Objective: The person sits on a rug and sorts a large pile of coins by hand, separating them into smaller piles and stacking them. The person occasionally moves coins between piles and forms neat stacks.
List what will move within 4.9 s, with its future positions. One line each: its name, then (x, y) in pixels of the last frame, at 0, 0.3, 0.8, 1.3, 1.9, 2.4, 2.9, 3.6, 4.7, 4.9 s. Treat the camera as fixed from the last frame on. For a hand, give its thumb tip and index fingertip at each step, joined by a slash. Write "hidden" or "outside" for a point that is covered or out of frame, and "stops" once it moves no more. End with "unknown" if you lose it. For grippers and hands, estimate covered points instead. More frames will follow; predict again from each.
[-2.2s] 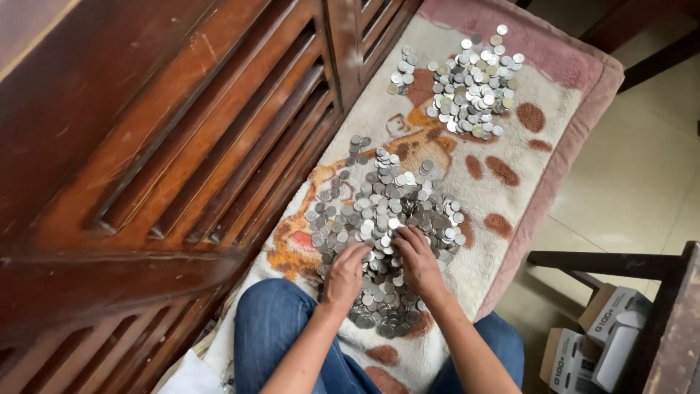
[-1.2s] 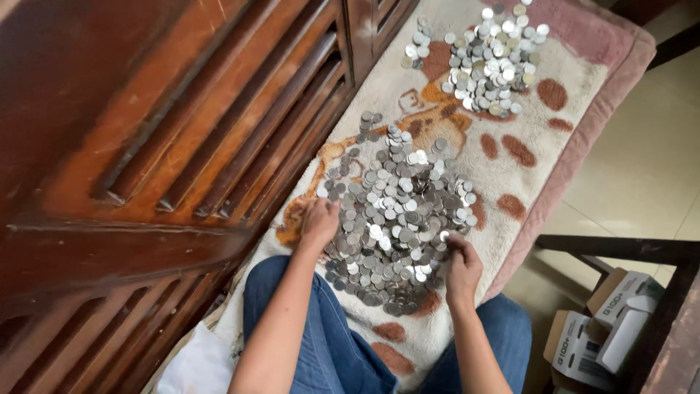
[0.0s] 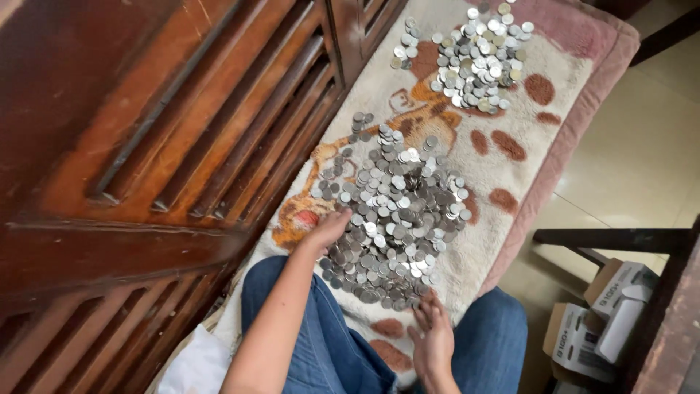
left hand: (351, 208)/(340, 211) (351, 212)/(338, 211) (354, 216)/(345, 221) (366, 216)/(343, 216) (379, 207)/(351, 209) (406, 210)/(367, 203) (405, 194)/(366, 202) (401, 215)/(369, 208) (400, 215)/(367, 207) (394, 215)/(361, 205)
right hand: (437, 310)/(432, 296) (395, 272)/(401, 256) (406, 224)/(410, 227) (483, 207)/(481, 198) (414, 185)/(419, 186) (396, 197)/(401, 200) (386, 220)/(390, 202) (410, 174)/(421, 171) (429, 195)/(434, 184) (428, 199)/(440, 197)

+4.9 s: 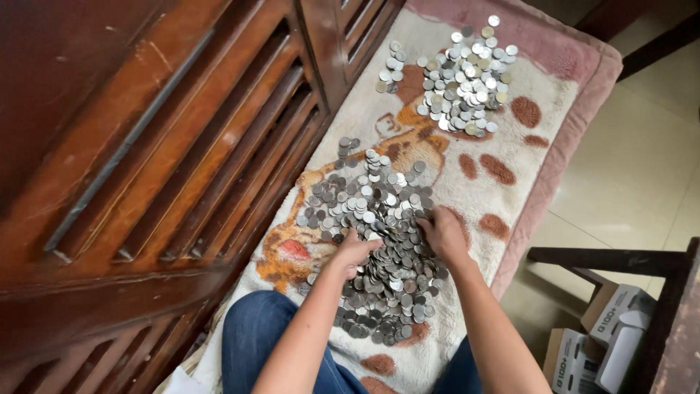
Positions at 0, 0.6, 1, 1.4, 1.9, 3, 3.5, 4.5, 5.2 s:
left hand: (381, 241)/(347, 229) (365, 239)/(354, 230) (367, 233)/(363, 232) (361, 214)/(353, 227) (351, 241)/(344, 226) (361, 235)/(356, 228) (356, 238)/(359, 238) (373, 263)/(371, 230) (398, 242)/(385, 225)
right hand: (416, 221)/(428, 219) (486, 132)/(484, 131) (391, 213)/(376, 190) (378, 265)/(363, 243) (402, 245)/(387, 234) (386, 240)/(398, 239) (360, 225)/(359, 211) (409, 244)/(409, 234) (423, 244)/(420, 241)

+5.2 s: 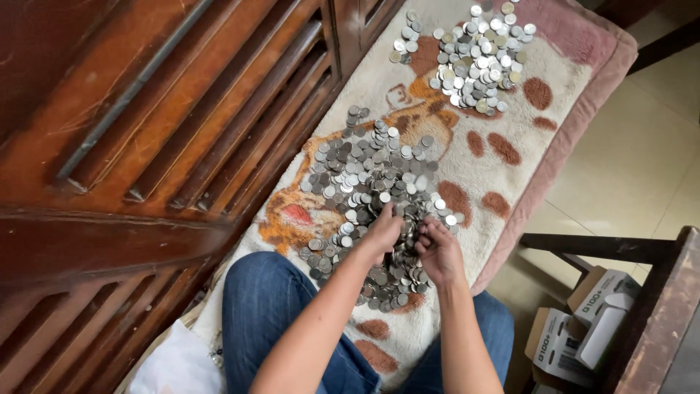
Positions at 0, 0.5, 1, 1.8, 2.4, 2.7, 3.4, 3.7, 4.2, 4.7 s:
left hand: (406, 217)/(393, 201) (366, 213)/(379, 208) (353, 217)/(359, 206) (337, 255)/(357, 243) (357, 235)/(364, 233) (343, 244)/(349, 242) (351, 236)/(361, 229) (374, 252)/(388, 238) (350, 250)/(353, 247) (412, 216)/(414, 186)
right hand: (429, 222)/(426, 219) (439, 234)/(437, 230) (416, 224)/(417, 191) (420, 257)/(421, 246) (385, 230)/(390, 230) (387, 248)/(388, 242) (412, 257)/(410, 247) (479, 245)/(467, 251) (407, 279)/(419, 252) (390, 270)/(395, 245)

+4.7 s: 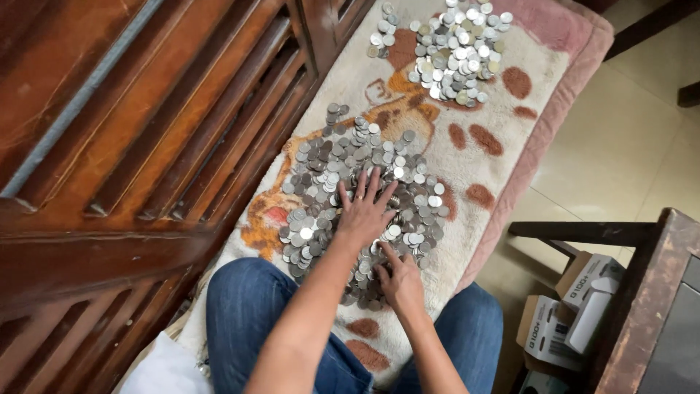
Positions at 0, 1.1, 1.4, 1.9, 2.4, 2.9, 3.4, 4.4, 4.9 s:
left hand: (396, 212)/(396, 182) (388, 271)/(389, 257) (327, 221)/(333, 210) (317, 191)/(327, 166) (331, 202)/(323, 192) (328, 204)/(343, 193) (321, 206)/(336, 204) (347, 211)/(354, 201) (377, 213)/(371, 193)
right hand: (376, 267)/(380, 242) (392, 251)/(375, 251) (428, 184)/(432, 184) (454, 119)/(448, 116) (408, 200)/(403, 192) (375, 220)/(372, 211) (349, 226)/(352, 211) (354, 233)/(358, 235) (391, 235)/(396, 228)

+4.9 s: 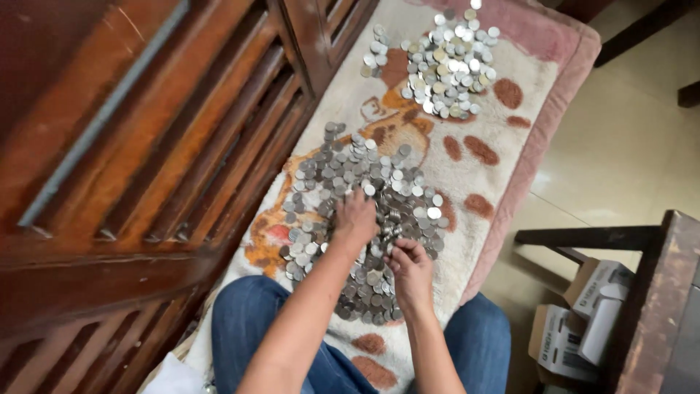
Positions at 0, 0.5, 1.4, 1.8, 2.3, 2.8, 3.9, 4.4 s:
small handful of silver coins: hidden hidden (374, 234) (370, 236) (358, 244) hidden hidden hidden
left hand: (378, 228)/(372, 208) (379, 243)/(375, 226) (355, 227)/(387, 214) (347, 233)/(383, 214) (336, 229)/(382, 219) (359, 212)/(370, 216) (405, 212)/(405, 211) (377, 194)/(383, 177)
right hand: (392, 249)/(397, 242) (395, 274)/(398, 268) (407, 251)/(403, 248) (376, 252)/(381, 240) (373, 249)/(367, 231) (394, 228)/(397, 236) (401, 213)/(403, 207) (404, 194)/(401, 171)

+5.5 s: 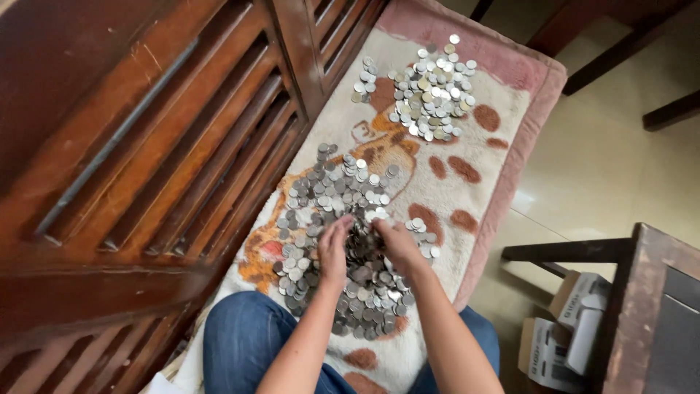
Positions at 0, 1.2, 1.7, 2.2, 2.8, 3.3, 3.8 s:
large handful of silver coins: hidden (351, 242) (351, 246) (352, 245) (351, 257) (354, 254) (356, 252)
left hand: (341, 224)/(352, 215) (323, 221)/(362, 206) (328, 217)/(363, 203) (337, 219)/(374, 202) (337, 215)/(381, 201) (333, 217)/(382, 207) (336, 213)/(386, 204)
right hand: (363, 223)/(372, 233) (388, 250)/(377, 229) (381, 253)/(376, 238) (371, 244)/(374, 238) (355, 238)/(370, 233) (367, 232)/(374, 226) (389, 223)/(380, 232)

